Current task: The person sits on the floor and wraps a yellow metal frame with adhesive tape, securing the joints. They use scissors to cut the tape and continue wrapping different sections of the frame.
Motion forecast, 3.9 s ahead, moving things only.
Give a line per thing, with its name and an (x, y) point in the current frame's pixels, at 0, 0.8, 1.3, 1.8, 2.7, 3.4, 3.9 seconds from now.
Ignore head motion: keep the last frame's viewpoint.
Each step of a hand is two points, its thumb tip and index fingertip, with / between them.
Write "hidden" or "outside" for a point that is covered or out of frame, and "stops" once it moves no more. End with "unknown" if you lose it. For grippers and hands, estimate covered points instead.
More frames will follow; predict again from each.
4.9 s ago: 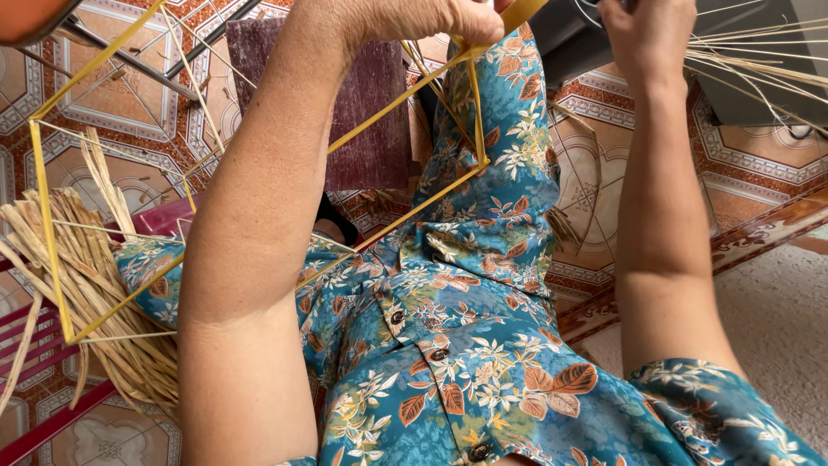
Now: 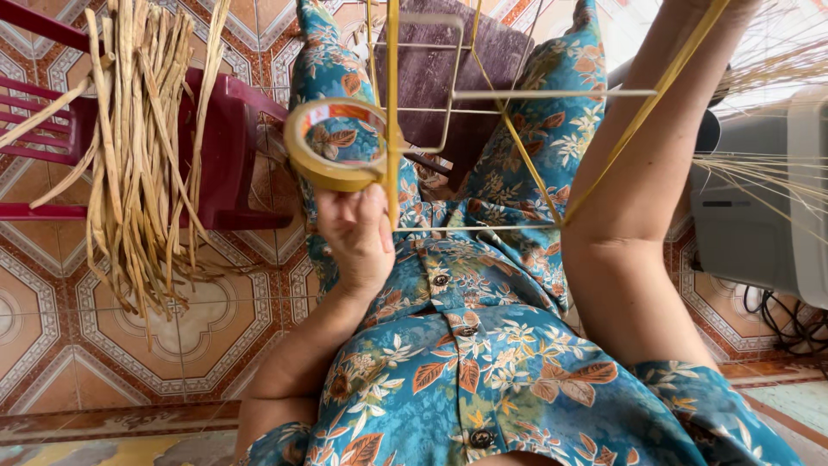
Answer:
yellow metal wire frame: hidden hidden (456, 50) (456, 50) (468, 44) (472, 28) (461, 20)
roll of yellow adhesive tape: (342, 144) (274, 132) (478, 152) (480, 78) (698, 77) (642, 49) (650, 48)
large dark metal scissors: hidden hidden (586, 78) (632, 65) (800, 98) (731, 60) (741, 59)
left hand: (372, 190)/(352, 162) (334, 167)/(303, 145) (455, 233)/(468, 196) (376, 63)/(380, 30) (400, 46)/(386, 42) (453, 62)/(472, 34) (515, 69)/(535, 9)

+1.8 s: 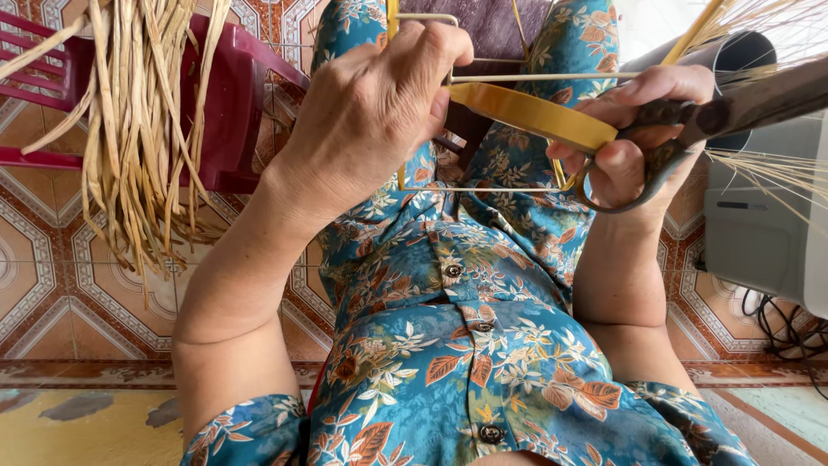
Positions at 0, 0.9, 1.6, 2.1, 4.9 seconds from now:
yellow metal wire frame: (517, 78) (526, 75) (533, 61) (518, 46) (503, 84)
roll of yellow adhesive tape: (537, 116) (762, 128) (700, 82) (712, 85) outside
large dark metal scissors: (705, 123) outside (796, 107) (810, 111) (712, 90)
left hand: (426, 87)/(441, 63) (452, 68)/(439, 64) (510, 95)/(536, 69) (571, 102)/(606, 45) outside
right hand: (619, 152)/(645, 104) (794, 151)/outside (731, 102)/(771, 78) (747, 98)/(790, 71) (672, 46)/(691, 44)

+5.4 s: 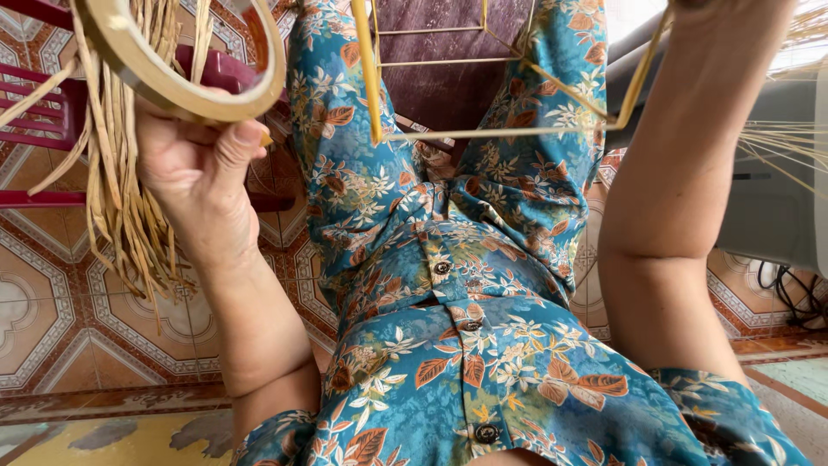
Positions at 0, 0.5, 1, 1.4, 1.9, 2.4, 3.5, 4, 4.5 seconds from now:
yellow metal wire frame: (492, 65) (481, 73) (481, 73) (481, 73) (496, 69) (500, 71) (483, 77) (471, 68) (454, 70)
roll of yellow adhesive tape: (181, 45) (269, 112) (474, 229) (435, 181) (450, 159) (596, 165) (632, 88) (617, 87) (614, 94)
large dark metal scissors: (697, 57) (733, 63) (629, 194) (565, 190) (587, 154) (730, 168) (711, 110) (701, 109) (700, 122)
left hand: (250, 122)/(209, 100) (308, 207)/(278, 182) (408, 223)/(401, 195) (340, 141)/(317, 144) (368, 119)/(343, 114) (380, 125)/(355, 107) (418, 139)/(428, 123) (520, 136)/(559, 111) (587, 140)/(574, 122)
right hand: outside outside (565, 234)/(555, 151) (496, 217)/(503, 157) (505, 187)/(524, 130) (670, 186)/(686, 124) (640, 113)/(693, 74) (638, 116)/(675, 66) (638, 126)/(682, 78)

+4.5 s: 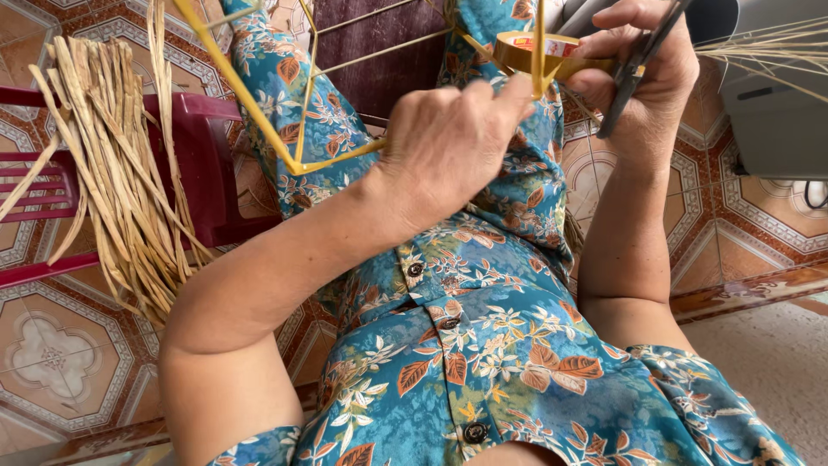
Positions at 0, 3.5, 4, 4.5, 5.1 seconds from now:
yellow metal wire frame: (382, 65) (377, 50) (351, 53) (354, 60) (366, 57)
roll of yellow adhesive tape: (541, 54) (229, 15) hidden hidden (166, 178)
large dark metal scissors: (640, 65) hidden outside outside (571, 70)
left hand: (518, 114)/(502, 96) (260, 57)/(262, 47) unknown

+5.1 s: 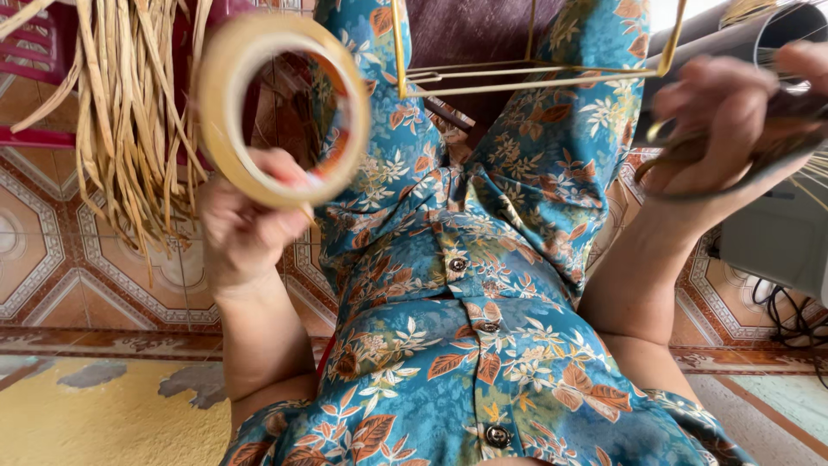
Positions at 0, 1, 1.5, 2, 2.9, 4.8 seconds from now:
yellow metal wire frame: (524, 52) (528, 42) (538, 57) (545, 49) (531, 35) hidden
roll of yellow adhesive tape: (282, 110) (511, 110) (589, 129) (726, 81) (707, 73) hidden
large dark metal scissors: (750, 149) (662, 109) (742, 117) (823, 116) (799, 105) (636, 176)
left hand: (303, 207)/(301, 175) (392, 75)/(372, 61) (411, 80)/(394, 63) (428, 81)/(414, 62) (534, 90)/(588, 59) unknown
right hand: (742, 89)/(777, 58) (578, 152)/(588, 79) (673, 164)/(679, 95) (742, 118)/(801, 84) (738, 88)/(783, 66) (609, 208)/(598, 168)

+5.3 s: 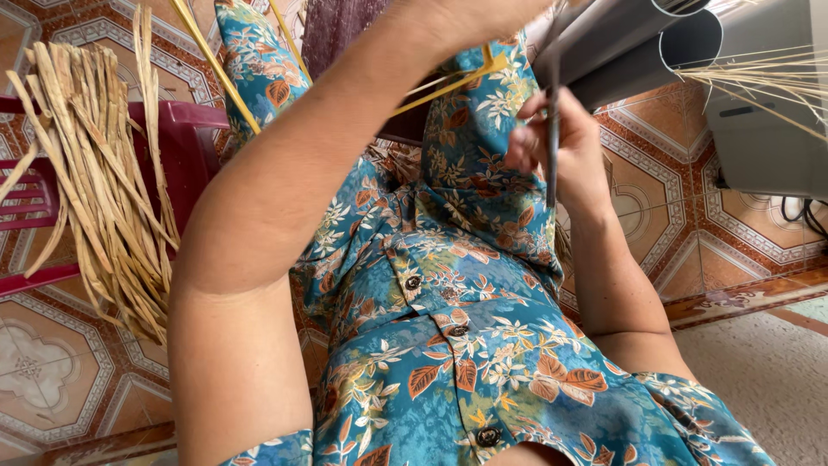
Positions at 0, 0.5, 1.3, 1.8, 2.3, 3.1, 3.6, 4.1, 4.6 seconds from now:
yellow metal wire frame: (375, 58) (364, 70) (452, 98) (416, 97) (391, 108) (391, 108) (396, 111) (399, 113) (377, 105)
roll of yellow adhesive tape: hidden hidden (157, 112) (215, 116) (205, 182) (418, 158) (429, 135) (603, 65) (541, 33)
large dark metal scissors: (552, 104) (547, 70) (726, 73) outside (630, 20) (538, 141) (536, 112) (692, 75) (610, 53)
right hand: (519, 126)/(524, 113) (500, 60)/(523, 42) outside/(729, 14) outside outside (476, 185)/(484, 124) (499, 172)/(493, 93) (612, 102)/(662, 57) (549, 59)/(585, 29)

